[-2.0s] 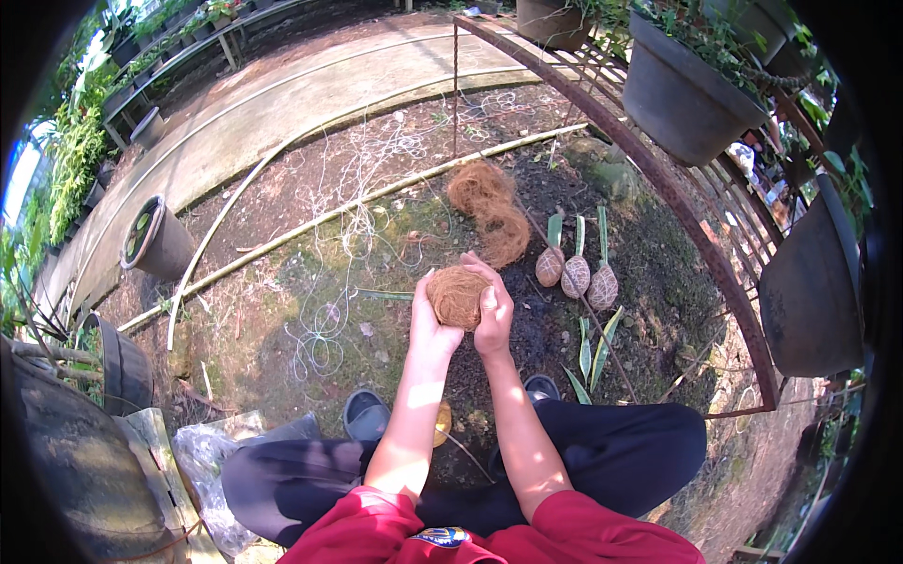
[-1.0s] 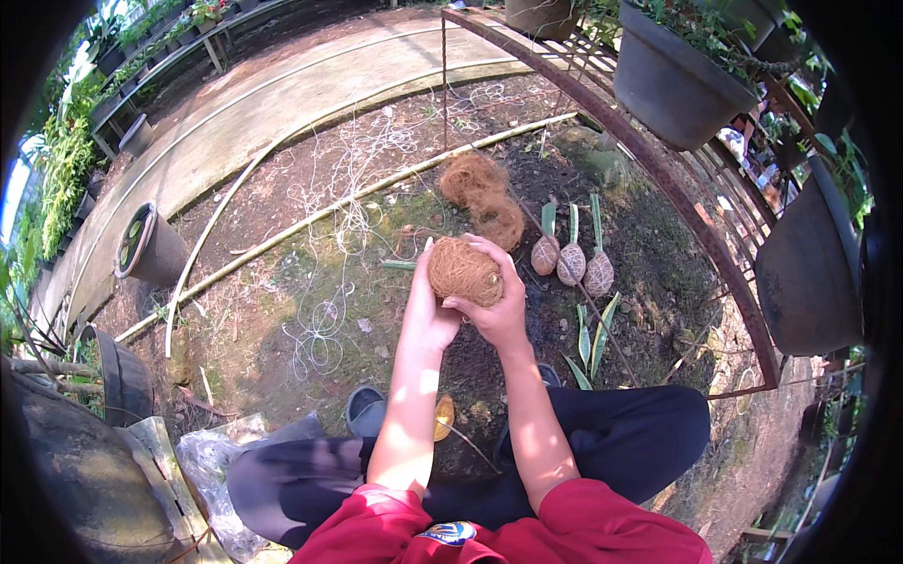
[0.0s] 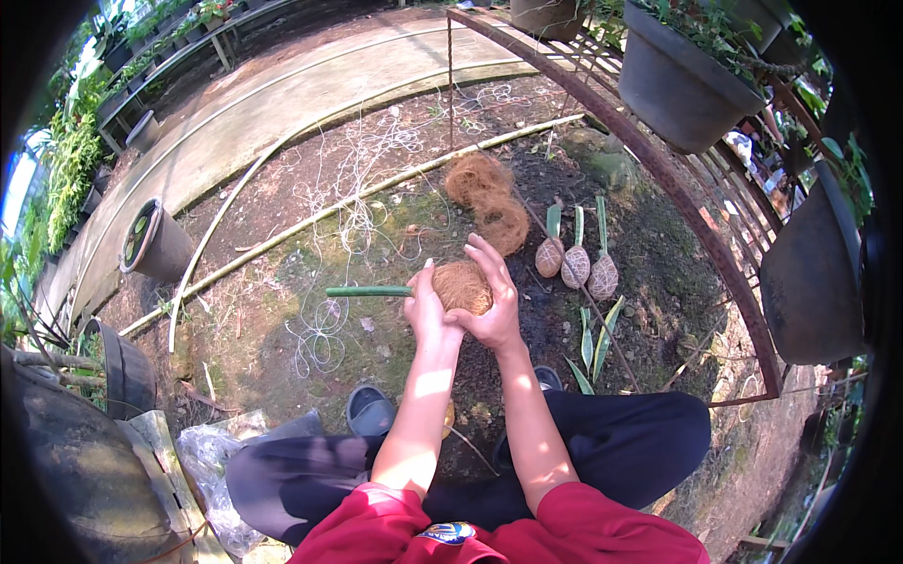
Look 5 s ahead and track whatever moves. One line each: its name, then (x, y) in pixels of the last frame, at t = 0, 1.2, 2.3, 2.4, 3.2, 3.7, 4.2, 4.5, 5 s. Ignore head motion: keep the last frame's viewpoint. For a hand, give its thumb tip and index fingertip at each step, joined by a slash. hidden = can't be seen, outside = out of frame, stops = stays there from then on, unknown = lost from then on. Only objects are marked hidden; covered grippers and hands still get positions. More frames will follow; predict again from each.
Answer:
coconut fiber ball with green leaf: (461, 288) (441, 289) (447, 287) (449, 289) (426, 281) (471, 285) (445, 283) (455, 289) (455, 296)
left hand: (428, 261)/(429, 267) (398, 263)/(406, 262) (419, 257)/(434, 255) (417, 257)/(433, 255) (386, 258)/(402, 250) (444, 255)/(453, 254) (399, 240)/(430, 250) (420, 241)/(449, 247) (436, 254)/(451, 252)
right hand: (447, 294)/(467, 257) (455, 280)/(463, 258) (470, 273)/(458, 268) (473, 272)/(463, 277) (421, 281)/(441, 258) (483, 266)/(486, 260) (444, 282)/(454, 261) (481, 261)/(468, 261) (480, 265)/(456, 255)

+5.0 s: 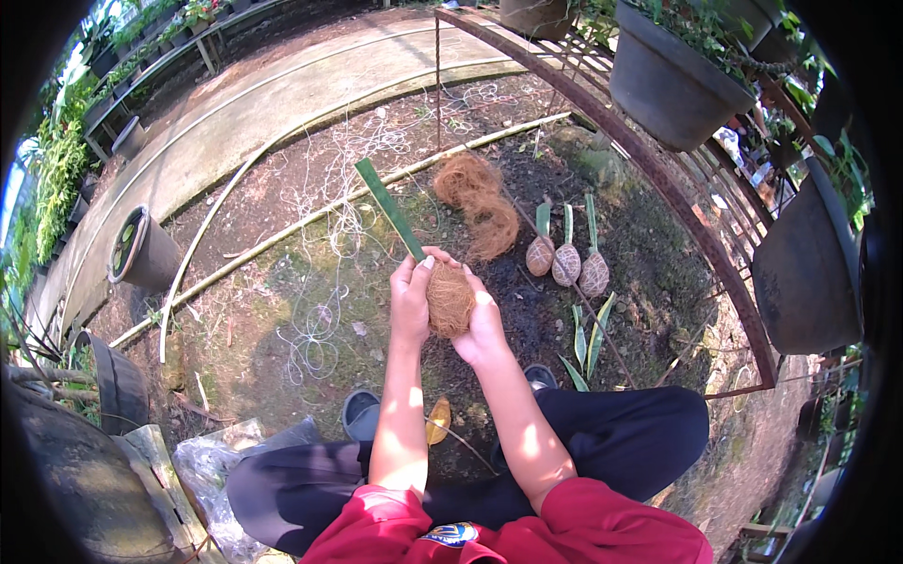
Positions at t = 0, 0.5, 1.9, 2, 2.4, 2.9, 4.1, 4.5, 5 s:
coconut fiber ball with green leaf: (449, 299) (460, 288) (467, 294) (465, 296) (440, 292) (454, 292) (422, 284) (431, 284) (461, 284)
left hand: (429, 257)/(444, 255) (441, 251)/(443, 247) (442, 262)/(457, 263) (449, 265)/(462, 263) (412, 258)/(419, 257) (440, 256)/(439, 257) (400, 259)/(396, 264) (430, 261)/(408, 258) (439, 254)/(437, 250)
right hand: (472, 267)/(448, 258) (481, 266)/(473, 266) (484, 267)/(467, 266) (482, 268)/(463, 265) (431, 303)/(445, 256) (477, 260)/(457, 254) (438, 304)/(435, 295) (441, 288)/(448, 261) (480, 273)/(474, 256)

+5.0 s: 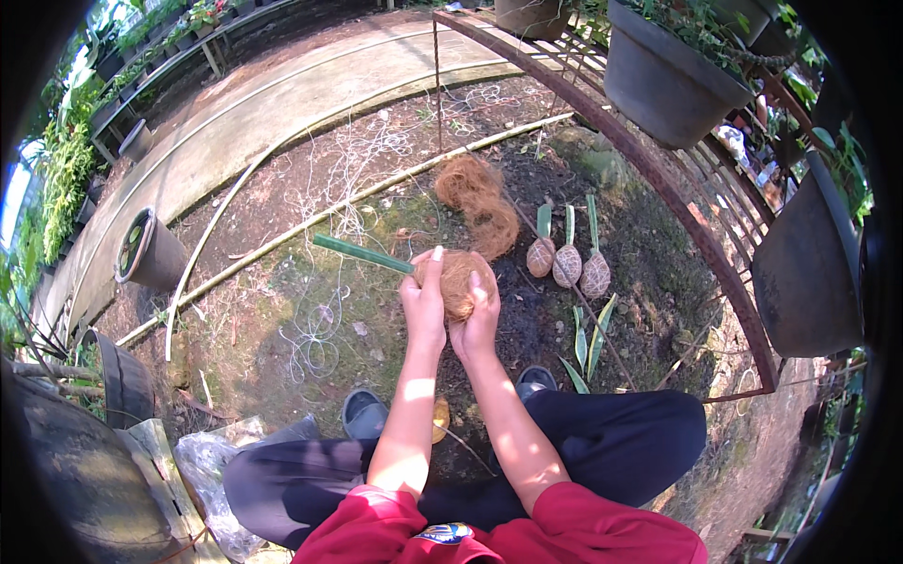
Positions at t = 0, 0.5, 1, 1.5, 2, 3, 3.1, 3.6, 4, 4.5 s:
coconut fiber ball with green leaf: (457, 283) (427, 288) (454, 289) (457, 291) (436, 292) (435, 286) (431, 283) (444, 283) stops
left hand: (434, 254)/(434, 250) (390, 259)/(419, 258) (434, 264)/(437, 256) (444, 267)/(448, 254) (406, 266)/(422, 258) (410, 260)/(407, 255) (420, 258)/(412, 249) (427, 251)/(434, 252) (459, 264)/(436, 243) (432, 256)/(425, 254)
right hand: (475, 273)/(470, 256) (409, 311)/(462, 243) (477, 263)/(470, 252) (485, 267)/(470, 251) (472, 265)/(455, 245) (460, 269)/(447, 258) (465, 266)/(438, 262) (465, 272)/(462, 260) (478, 260)/(458, 256) (458, 265)/(457, 259)

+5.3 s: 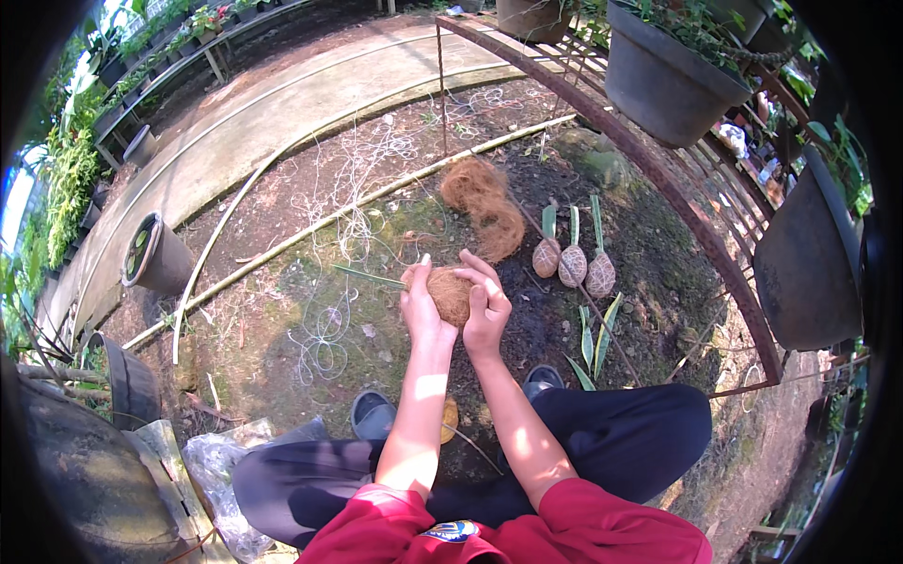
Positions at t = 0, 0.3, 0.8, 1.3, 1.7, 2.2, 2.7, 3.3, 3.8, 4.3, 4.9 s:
coconut fiber ball with green leaf: (447, 295) (467, 291) (462, 290) (456, 287) (449, 284) (462, 287) (449, 311) (465, 302) (427, 290) (457, 286) (441, 282)
left hand: (413, 256)/(424, 261) (439, 256)/(458, 255) (435, 258)/(444, 249) (426, 254)/(440, 255) (411, 252)/(430, 249) (457, 257)/(450, 255) (450, 283)/(446, 285) (465, 271)/(460, 272) (406, 266)/(411, 269) (440, 267)/(438, 264) (410, 266)/(420, 261)
right hand: (472, 279)/(460, 272) (484, 267)/(472, 264) (490, 275)/(478, 264) (486, 273)/(475, 253) (440, 291)/(454, 259) (488, 266)/(477, 254) (459, 288)/(455, 289) (500, 233)/(493, 242) (445, 266)/(450, 239) (477, 270)/(468, 258) (446, 262)/(446, 260)

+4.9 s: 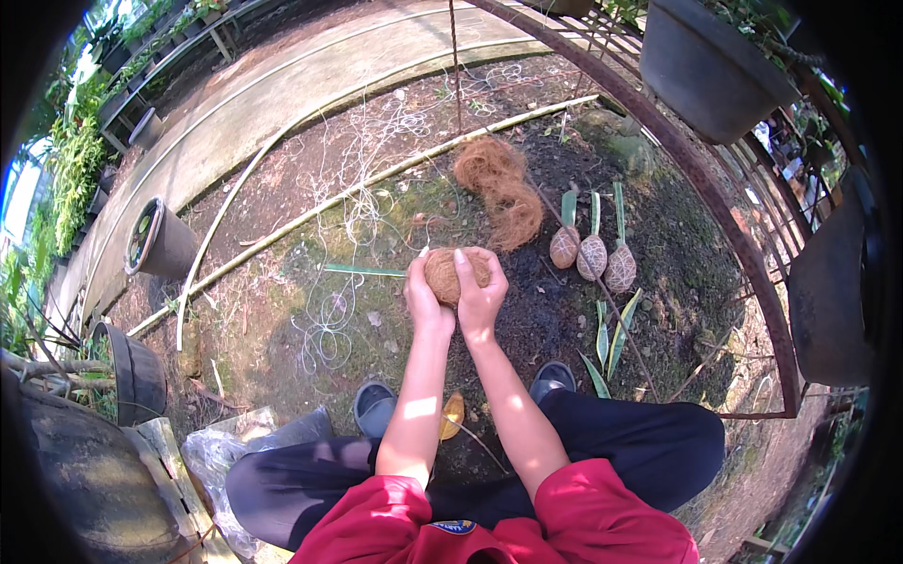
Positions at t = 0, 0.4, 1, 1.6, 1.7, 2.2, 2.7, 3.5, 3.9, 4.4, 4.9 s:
left hand: (419, 256)/(430, 249) (412, 250)/(433, 246) (424, 255)/(425, 256) (414, 254)/(427, 239) (429, 251)/(437, 241) (400, 246)/(420, 245) (425, 254)/(416, 238) (421, 247)/(424, 231) (451, 251)/(455, 239) (425, 242)/(433, 234) (402, 250)/(411, 244)
right hand: (457, 255)/(458, 252) (446, 274)/(442, 246) (478, 252)/(465, 244) (472, 266)/(458, 255) (485, 248)/(469, 249) (422, 307)/(437, 245) (423, 295)/(450, 261) (449, 278)/(453, 249) (486, 254)/(469, 243) (489, 260)/(465, 245) (433, 288)/(432, 246)

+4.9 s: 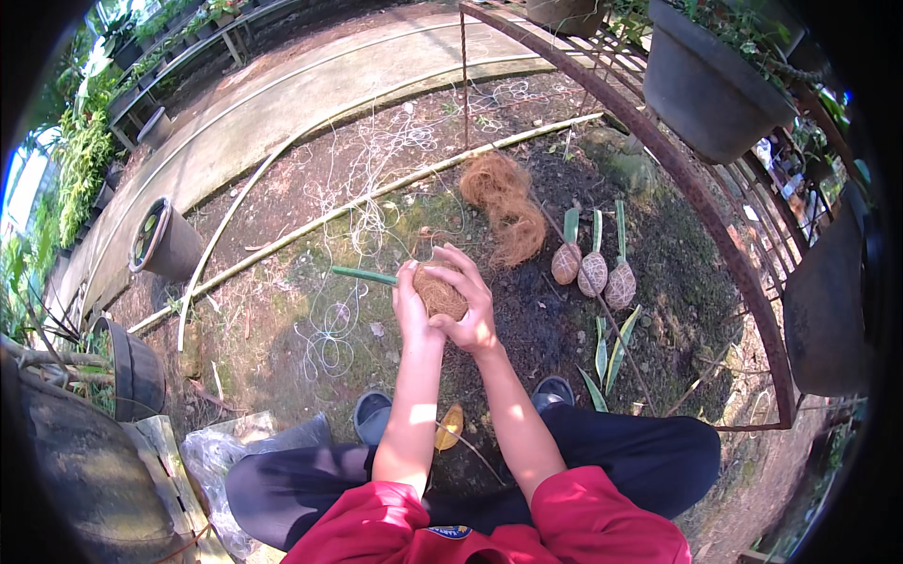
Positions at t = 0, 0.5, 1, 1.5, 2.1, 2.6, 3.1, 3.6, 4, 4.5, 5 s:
left hand: (408, 263)/(417, 258) (428, 258)/(432, 262) (409, 263)/(422, 262) (433, 260)/(449, 262) (451, 258)/(445, 261) (447, 264)/(457, 258) (401, 275)/(409, 264) (402, 272)/(419, 262) (414, 267)/(423, 259) (413, 266)/(425, 259) (451, 268)/(451, 268)
right hand: (439, 300)/(439, 260) (488, 271)/(477, 251) (460, 276)/(455, 264) (478, 273)/(460, 259) (475, 267)/(464, 271) (467, 275)/(446, 270) (438, 275)/(449, 253) (455, 266)/(441, 252) (462, 267)/(455, 264) (453, 271)/(450, 262) (463, 276)/(447, 271)

